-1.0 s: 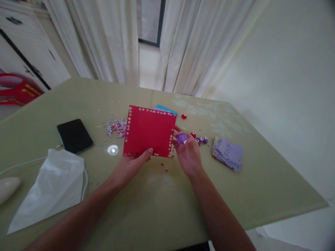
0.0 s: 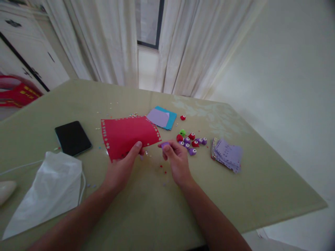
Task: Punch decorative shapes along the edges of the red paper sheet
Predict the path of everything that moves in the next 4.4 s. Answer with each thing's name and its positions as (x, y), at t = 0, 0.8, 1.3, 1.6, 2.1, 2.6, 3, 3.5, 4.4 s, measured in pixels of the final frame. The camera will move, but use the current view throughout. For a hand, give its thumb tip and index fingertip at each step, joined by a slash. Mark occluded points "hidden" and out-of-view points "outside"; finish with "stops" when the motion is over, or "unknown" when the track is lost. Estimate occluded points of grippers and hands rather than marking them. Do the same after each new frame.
red paper sheet: (129, 136) (138, 139) (141, 140) (143, 141) (142, 139) (145, 142) (138, 139) (136, 137) (105, 114)
purple craft punch: (165, 146) (155, 156) (159, 151) (159, 151) (159, 151) (160, 152) (173, 142) (180, 143) (174, 141)
left hand: (141, 143)/(141, 150) (144, 145)/(143, 153) (147, 147)/(145, 155) (148, 148)/(147, 155) (148, 148)/(147, 155) (150, 148)/(149, 157) (146, 146)/(145, 154) (135, 143)/(135, 146) (118, 127)/(111, 126)
right hand: (162, 144)/(159, 148) (149, 161)/(147, 156) (157, 151)/(155, 154) (157, 150)/(155, 154) (156, 151)/(155, 155) (154, 150)/(155, 158) (178, 135)/(171, 137) (171, 139)/(175, 137) (138, 143)/(137, 130)

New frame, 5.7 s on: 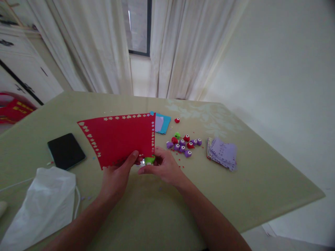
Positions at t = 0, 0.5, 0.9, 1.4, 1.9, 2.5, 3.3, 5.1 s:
red paper sheet: (121, 139) (123, 138) (121, 140) (122, 141) (127, 144) (127, 142) (144, 142) (124, 136)
green craft punch: (150, 160) (148, 162) (149, 160) (151, 155) (153, 153) (153, 154) (169, 142) (149, 160)
left hand: (136, 151)/(136, 157) (137, 152)/(137, 160) (138, 154)/(138, 160) (139, 154)/(138, 157) (143, 154)/(143, 162) (143, 154)/(142, 163) (145, 157)/(144, 159) (138, 151)/(138, 155)
right hand: (136, 170)/(140, 161) (134, 170)/(138, 161) (136, 170)/(139, 161) (142, 159)/(143, 157) (149, 154)/(149, 158) (146, 154)/(148, 159) (170, 139)/(164, 138) (139, 167)/(139, 160)

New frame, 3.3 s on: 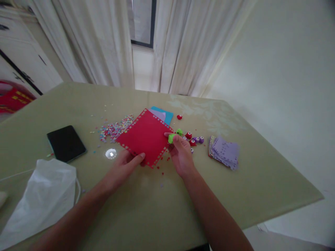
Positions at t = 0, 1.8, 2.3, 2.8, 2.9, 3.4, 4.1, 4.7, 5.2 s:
red paper sheet: (146, 137) (126, 130) (126, 130) (127, 132) (127, 132) (126, 134) (130, 134) stops
green craft punch: (172, 139) (151, 156) (151, 156) (152, 156) (152, 155) (152, 153) (155, 150) stops
left hand: (147, 153)/(145, 155) (140, 147)/(140, 151) (140, 146)/(139, 147) (140, 148)/(140, 152) (141, 148)/(139, 151) (142, 149)/(139, 149) (146, 151)/(142, 156) stops
right hand: (173, 136)/(167, 135) (140, 163)/(141, 156) (140, 166)/(142, 155) (142, 165)/(146, 156) (141, 164)/(144, 156) (143, 158)/(144, 153) (151, 150)/(150, 154) stops

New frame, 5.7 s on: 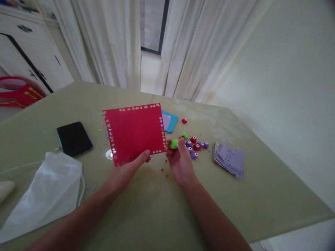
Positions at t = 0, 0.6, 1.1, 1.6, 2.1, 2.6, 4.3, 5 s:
red paper sheet: (136, 132) (155, 131) (133, 135) (137, 135) (140, 139) (139, 138) (142, 139) (145, 126)
green craft punch: (174, 144) (177, 141) (160, 153) (155, 157) (159, 156) (161, 152) (174, 144) (175, 144)
left hand: (149, 149)/(146, 157) (150, 148)/(148, 150) (148, 148)/(146, 155) (148, 146)/(146, 146) (150, 149)/(147, 148) (156, 152)/(150, 159) (145, 154)/(139, 161) (147, 148)/(141, 140)
right hand: (178, 138)/(170, 144) (175, 140)/(171, 135) (157, 154)/(155, 145) (144, 163)/(145, 159) (150, 162)/(153, 160) (159, 152)/(155, 154) (179, 138)/(168, 140) (176, 139)/(170, 137)

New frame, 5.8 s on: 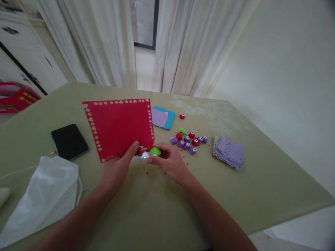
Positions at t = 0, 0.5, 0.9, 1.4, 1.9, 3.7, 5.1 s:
red paper sheet: (121, 128) (127, 130) (128, 130) (132, 132) (134, 132) (120, 128) (70, 118)
green craft punch: (154, 152) (154, 153) (152, 156) (155, 151) (156, 149) (167, 139) (170, 142)
left hand: (138, 142)/(139, 148) (140, 145)/(137, 150) (140, 144)/(137, 144) (144, 146)/(140, 153) (147, 147)/(143, 155) (136, 143)/(134, 154) (104, 130)/(99, 130)
right hand: (144, 159)/(149, 157) (141, 161)/(144, 154) (141, 164)/(142, 158) (147, 154)/(149, 156) (152, 148)/(152, 155) (159, 143)/(162, 135) (139, 159)/(137, 147)

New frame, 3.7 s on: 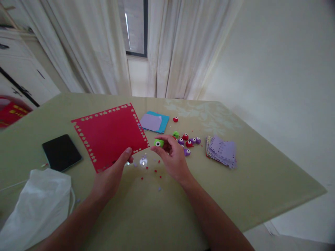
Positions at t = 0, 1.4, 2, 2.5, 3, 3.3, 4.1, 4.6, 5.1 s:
red paper sheet: (111, 136) (60, 129) (76, 131) (111, 135) (117, 138) (120, 140) (117, 140) stops
green craft punch: hidden (132, 134) (139, 142) (146, 151) (146, 154) (147, 155) (144, 155) (143, 155) (145, 150)
left hand: (129, 149)/(127, 160) (95, 139)/(91, 139) (102, 139)/(103, 142) (129, 147)/(129, 152) unknown
right hand: (150, 147)/(154, 140) (133, 166)/(131, 154) (128, 144)/(126, 141) (144, 152)/(145, 152) (137, 162)/(140, 152) (138, 163)/(141, 154) (139, 163)/(140, 153) (140, 159)/(140, 153) (146, 151)/(145, 147)

